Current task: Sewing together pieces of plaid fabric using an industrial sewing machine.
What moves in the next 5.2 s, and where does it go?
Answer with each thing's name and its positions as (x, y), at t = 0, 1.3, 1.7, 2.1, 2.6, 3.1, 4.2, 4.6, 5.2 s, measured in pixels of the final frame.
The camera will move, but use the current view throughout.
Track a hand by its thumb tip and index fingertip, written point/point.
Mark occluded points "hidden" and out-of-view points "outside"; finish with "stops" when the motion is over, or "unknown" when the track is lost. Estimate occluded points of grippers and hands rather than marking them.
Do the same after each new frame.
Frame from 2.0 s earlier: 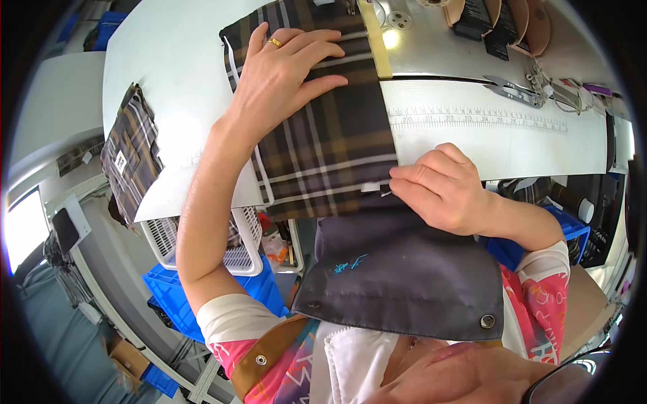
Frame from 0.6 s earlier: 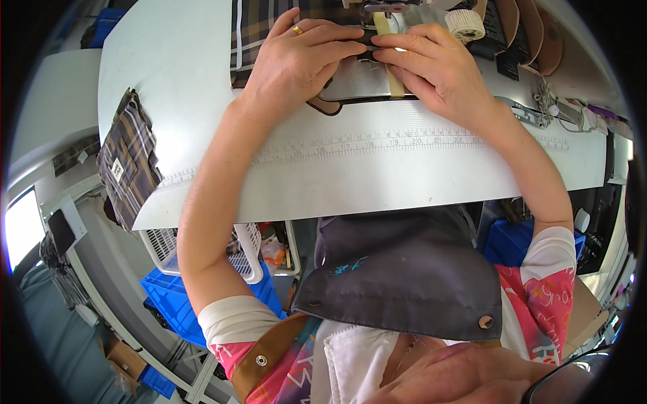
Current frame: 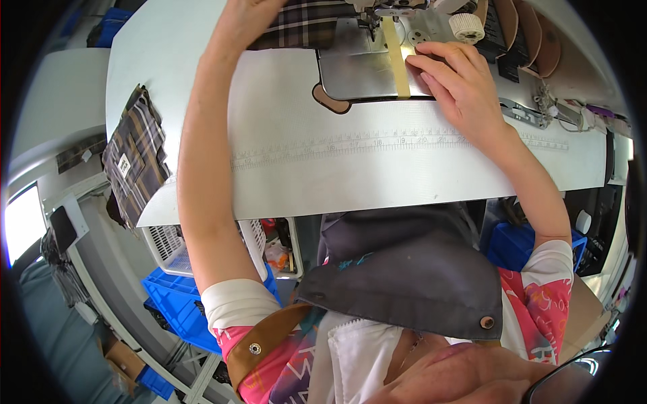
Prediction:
brown plaid fabric pouch piece: (293, 22) (291, 138) (298, 130) (311, 131) (309, 125) (301, 106) (297, 84) (289, 88) (281, 103)
left hand: outside (348, 112)/(345, 86) (353, 75)/(340, 59) (379, 78)/(374, 74) (371, 68)/(362, 67) (368, 50)/(348, 45) (358, 42)/(343, 14) (353, 102)/(355, 95) (378, 81)/(377, 61)
right hand: (427, 74)/(414, 59) (394, 116)/(379, 97) (391, 111)/(386, 84) (394, 86)/(403, 84) (410, 84)/(411, 65) (389, 92)/(390, 66) (391, 77)/(390, 55) (403, 87)/(387, 70) (395, 86)/(395, 74)

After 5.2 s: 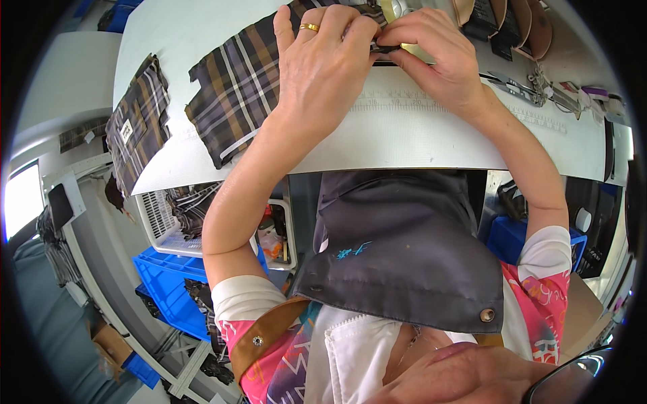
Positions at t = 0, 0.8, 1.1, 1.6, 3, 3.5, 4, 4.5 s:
left hand: (371, 49)/(370, 30) (371, 65)/(372, 51) (370, 67)/(370, 60) (362, 80)/(375, 76) (363, 75)/(370, 73) (367, 76)/(369, 72) (366, 73)/(363, 63) (371, 72)/(368, 66)
right hand: (388, 53)/(386, 39) (386, 65)/(398, 70) (380, 68)/(387, 79) (395, 67)/(389, 87) (406, 50)/(390, 70) (392, 69)/(389, 57) (388, 70)/(385, 62) (387, 68)/(390, 62)

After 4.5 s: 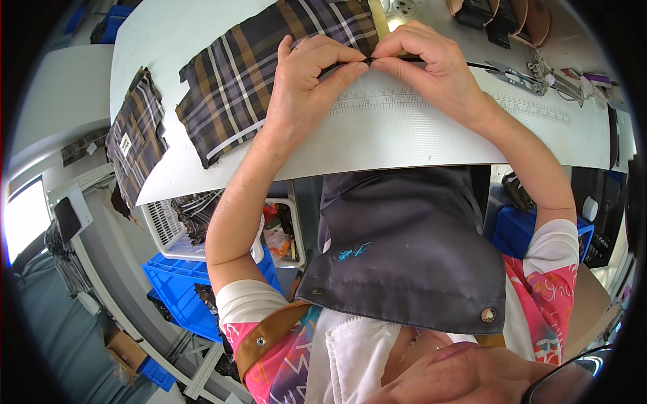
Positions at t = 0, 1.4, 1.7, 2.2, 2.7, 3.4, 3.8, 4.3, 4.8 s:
brown plaid fabric pouch piece: (268, 66) (277, 60) (280, 65) (271, 40) (261, 14) (260, 13) (257, 8) stops
left hand: (362, 70)/(358, 64) (350, 92)/(366, 81) (354, 97)/(368, 86) (347, 61)/(361, 51) (348, 16)/(356, 5) (333, 20)/(352, 12) (330, 9)/(353, 2) (328, 9)/(347, 2) outside
right hand: (378, 65)/(382, 59) (410, 56)/(393, 42) (406, 42)/(375, 32) (400, 52)/(376, 27) (397, 26)/(382, 9) (394, 25)/(378, 11) (396, 19)/(372, 1) (391, 21)/(374, 4) (409, 17)/(397, 13)

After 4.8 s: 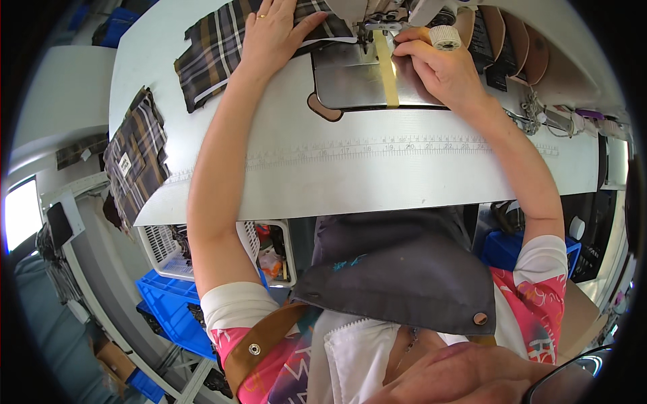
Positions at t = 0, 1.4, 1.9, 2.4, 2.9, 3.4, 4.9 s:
brown plaid fabric pouch piece: (258, 35) (280, 175) (303, 168) (320, 161) (311, 157) (298, 145) (347, 205)
left hand: (306, 10)/outside (326, 170)/(320, 168) (365, 167)/(350, 153) (375, 165)/(371, 150) (337, 156)/(326, 147) (287, 145)/(288, 133) (329, 168)/(327, 150)
right hand: (412, 56)/(401, 51) (363, 173)/(376, 166) (375, 152)/(390, 159) (377, 160)/(407, 161) (354, 154)/(348, 138) (355, 131)/(352, 118) (409, 163)/(404, 149)

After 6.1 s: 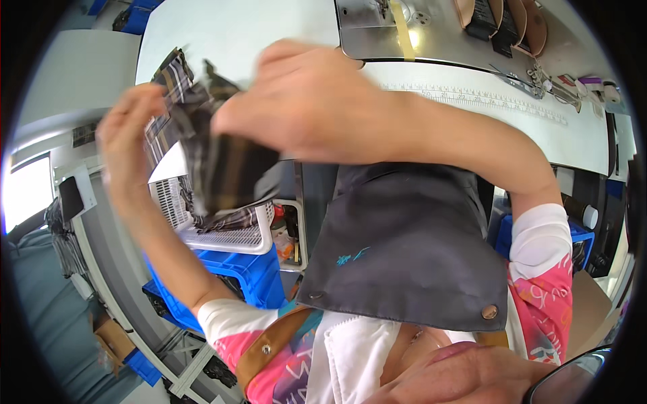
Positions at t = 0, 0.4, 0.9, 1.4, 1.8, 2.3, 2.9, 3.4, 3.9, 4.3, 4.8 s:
brown plaid fabric pouch piece: (220, 146) (293, 118) (325, 127) (282, 130) (268, 72) (313, 59) (313, 50) (315, 48) (315, 42) (314, 28) (310, 4)
left hand: (161, 96)/(170, 84) (270, 88)/(275, 76) (294, 92)/(295, 81) (243, 91)/(252, 83) (310, 27)/(305, 25) (373, 18)/(364, 8) (373, 15)/outside (372, 15)/outside (364, 15)/outside (369, 3)/outside outside
right hand: (264, 119)/(250, 110) (352, 79)/(339, 45) (385, 91)/(379, 89) (330, 106)/(314, 84) (344, 93)/(331, 80) (406, 75)/(396, 62) (403, 59)/(394, 51) (403, 59)/(394, 50) (403, 57)/(394, 49) (412, 52)/(396, 39) (417, 39)/(406, 27)

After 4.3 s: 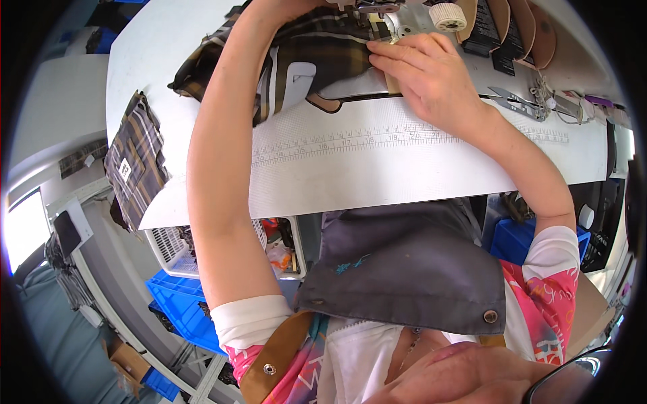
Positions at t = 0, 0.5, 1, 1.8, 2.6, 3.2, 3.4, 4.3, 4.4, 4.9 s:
brown plaid fabric pouch piece: (278, 53) (270, 22) (235, 23) (170, 169) (294, 167) (323, 179) (320, 175) (341, 193) (343, 204) (344, 213)
left hand: (342, 12)/outside outside (162, 74)/(151, 63) (117, 164)/(111, 153) (240, 164)/(226, 159) (301, 177)/(292, 139) (278, 163)/(269, 143) (261, 161)/(259, 133) (265, 172)/(257, 145) (277, 178)/(268, 154)
right hand: (398, 73)/(378, 60) (404, 55)/(389, 41) (232, 45)/(188, 15) (237, 164)/(203, 178) (301, 126)/(293, 111) (351, 109)/(339, 84) (323, 115)/(315, 100) (388, 135)/(383, 110) (398, 139)/(390, 117) (414, 148)/(398, 118)

